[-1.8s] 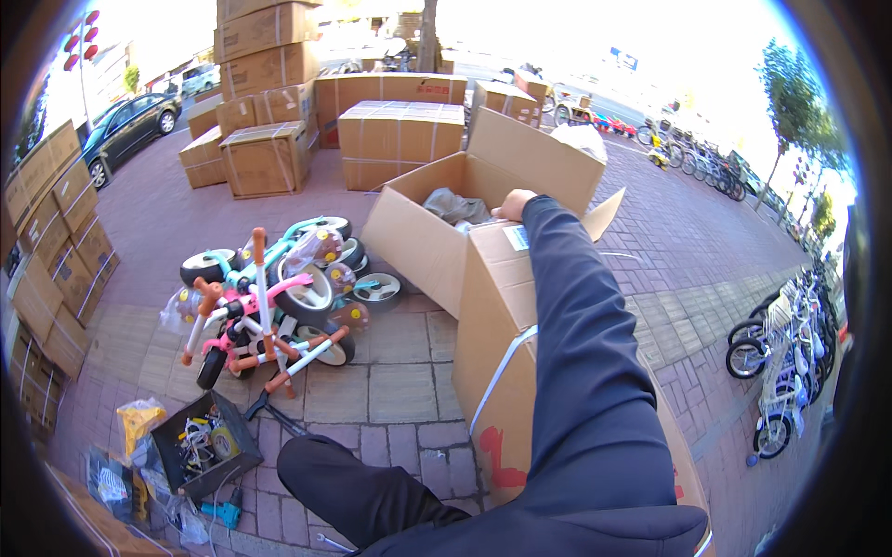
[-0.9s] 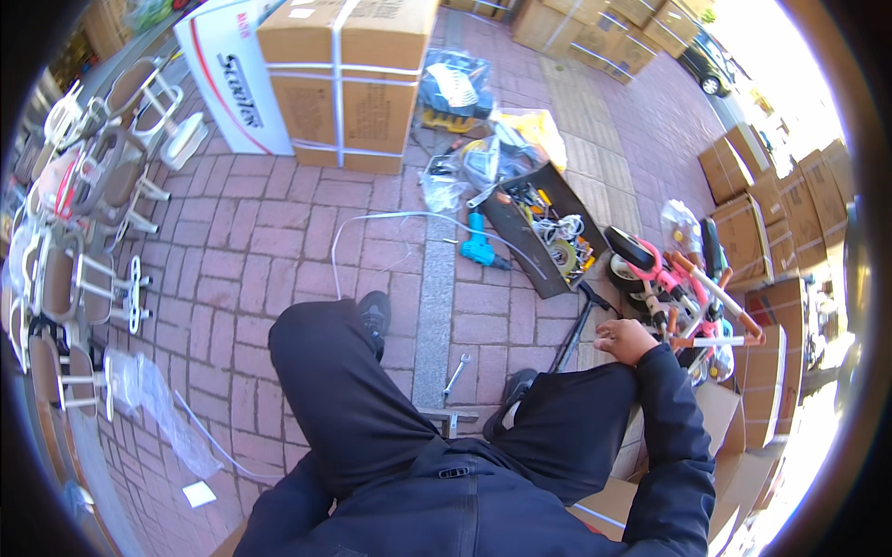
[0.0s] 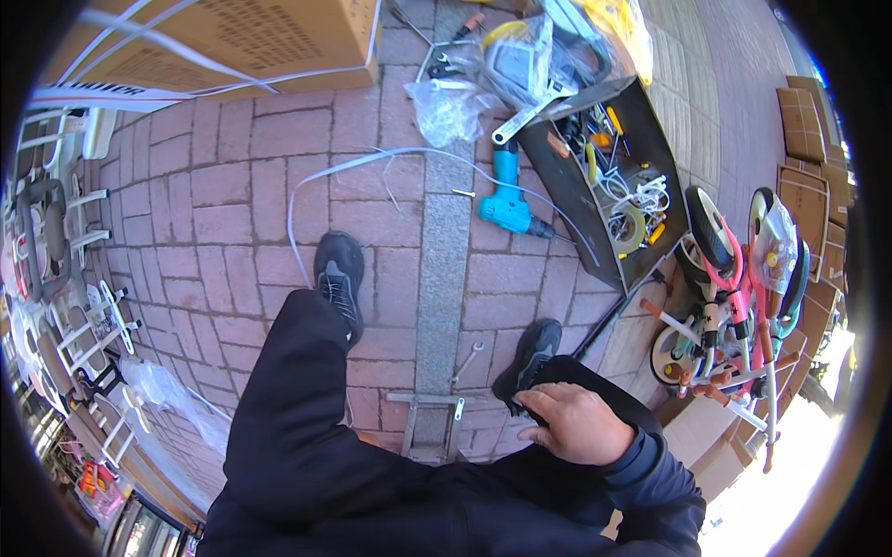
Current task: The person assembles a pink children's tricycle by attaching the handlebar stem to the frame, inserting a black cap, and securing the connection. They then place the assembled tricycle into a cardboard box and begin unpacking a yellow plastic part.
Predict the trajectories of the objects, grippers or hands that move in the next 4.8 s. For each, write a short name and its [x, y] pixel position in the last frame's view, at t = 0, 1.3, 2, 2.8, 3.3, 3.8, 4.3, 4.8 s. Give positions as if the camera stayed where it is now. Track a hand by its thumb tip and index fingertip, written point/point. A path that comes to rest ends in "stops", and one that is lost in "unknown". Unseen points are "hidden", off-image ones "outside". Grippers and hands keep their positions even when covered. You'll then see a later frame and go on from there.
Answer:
strapped brown cardboard box: [223, 39] [223, 39] [223, 39] outside outside outside outside outside
left hand: [372, 228]/[367, 227] [334, 180]/[333, 174] [109, 121]/[140, 91] [172, 1]/[164, 12] outside/[161, 5] outside outside/[158, 12] [166, 7]/[183, 16]
right hand: [524, 436]/[523, 398] [605, 460]/[602, 462] [645, 341]/[659, 334] [488, 335]/[504, 277] [490, 322]/[515, 275] [665, 472]/[658, 473] [700, 471]/[698, 473] [614, 352]/[618, 321]

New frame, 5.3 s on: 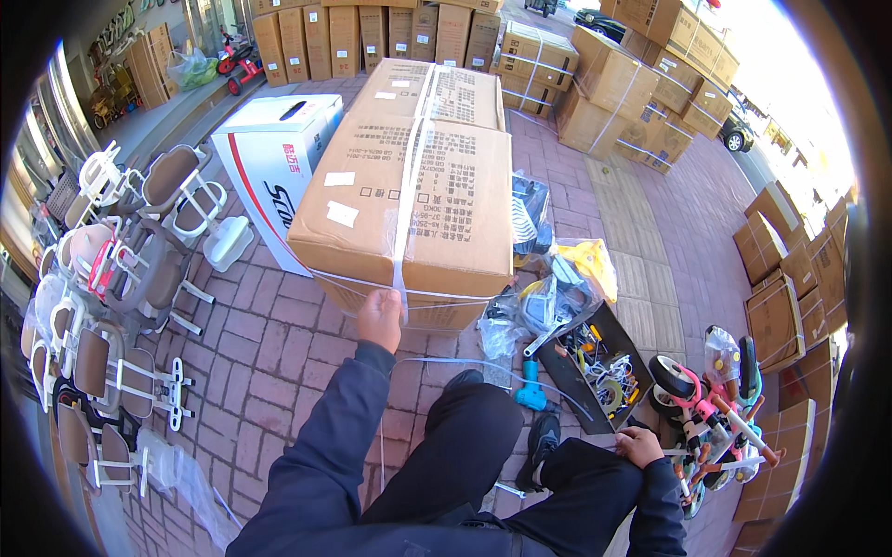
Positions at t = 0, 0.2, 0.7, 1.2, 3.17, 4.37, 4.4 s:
strapped brown cardboard box: [411, 181] [403, 199] [351, 261] [252, 381] [169, 380] stops
large bagged black and yellow part with label: [530, 219] [530, 219] [530, 219] [530, 219] [524, 218] [486, 375] [488, 377]
smaller bagged yellow and grey part: [574, 278] [574, 278] [574, 278] [574, 278] [586, 275] [539, 460] [535, 460]
left hand: [393, 291]/[396, 302] [373, 299]/[374, 320] [212, 365]/[225, 383] [110, 476]/[122, 480] [491, 263]/[475, 265] [487, 293]/[484, 306] [488, 298]/[485, 313]
right hand: [620, 438]/[618, 437] [622, 437]/[620, 438] [609, 432]/[608, 437] [419, 317]/[389, 330] [591, 291]/[592, 294] [554, 434]/[562, 410] [531, 431]/[543, 398]

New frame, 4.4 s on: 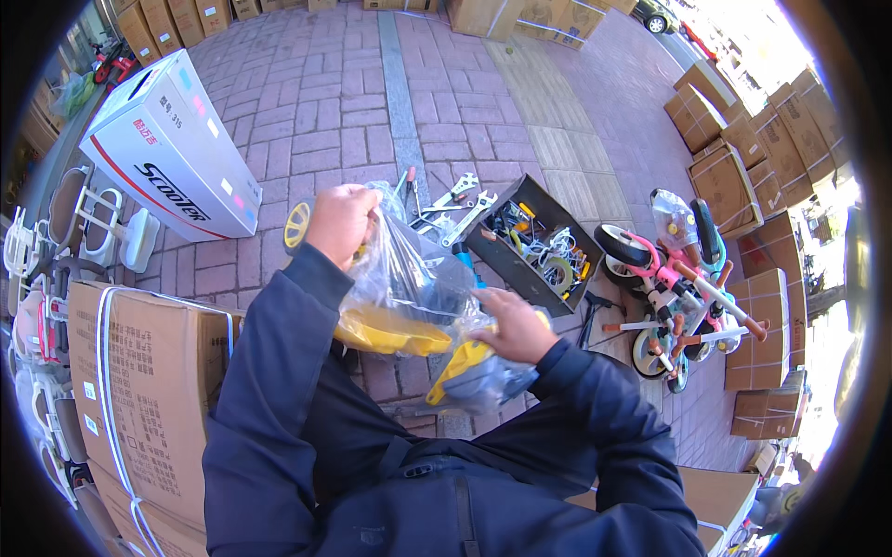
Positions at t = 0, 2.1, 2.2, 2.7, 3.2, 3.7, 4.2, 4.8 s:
large bagged black and yellow part with label: [397, 285] [424, 270] [424, 283] [426, 283] [416, 283] [416, 282] [416, 280] [405, 271]
left hand: [374, 197]/[376, 214] [449, 296]/[429, 299] [447, 308]/[430, 310] [423, 282]/[426, 257] [414, 274]/[423, 264] [415, 264]/[416, 254] [410, 254]/[411, 226] [402, 272]/[392, 257]
right hand: [473, 334]/[477, 293] [517, 224]/[515, 232] [483, 257]/[484, 258] [438, 289]/[448, 281] [437, 283]/[440, 273] [428, 276]/[429, 267] [430, 268]/[431, 259] [418, 269]/[418, 257]

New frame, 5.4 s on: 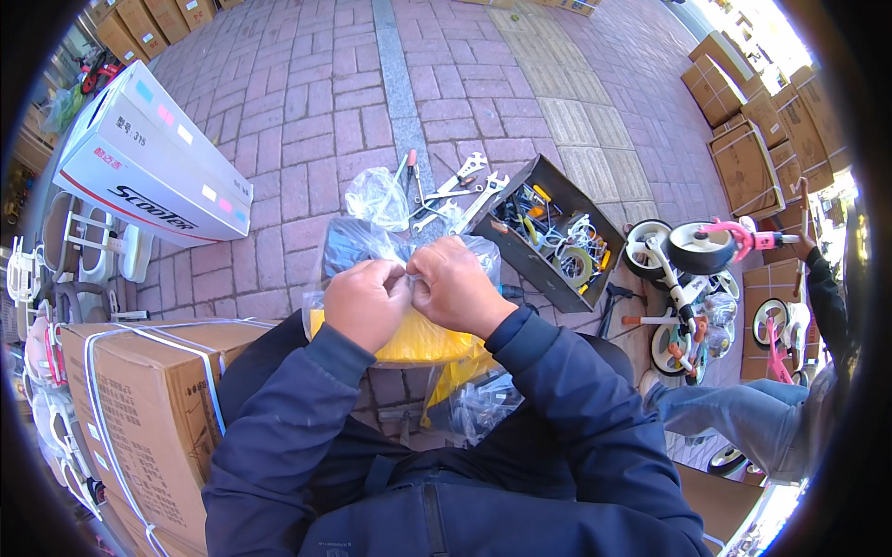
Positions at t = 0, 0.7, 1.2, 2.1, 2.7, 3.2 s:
left hand: [401, 279]/[397, 275] [405, 296]/[399, 295] [409, 289]/[402, 285] [406, 280]/[403, 276] [409, 287]/[407, 281] [408, 279]/[407, 265]
right hand: [419, 282]/[418, 275] [417, 301]/[413, 296] [422, 293]/[424, 286] [432, 273]/[432, 264] [445, 247]/[447, 254] [438, 295]/[448, 276]

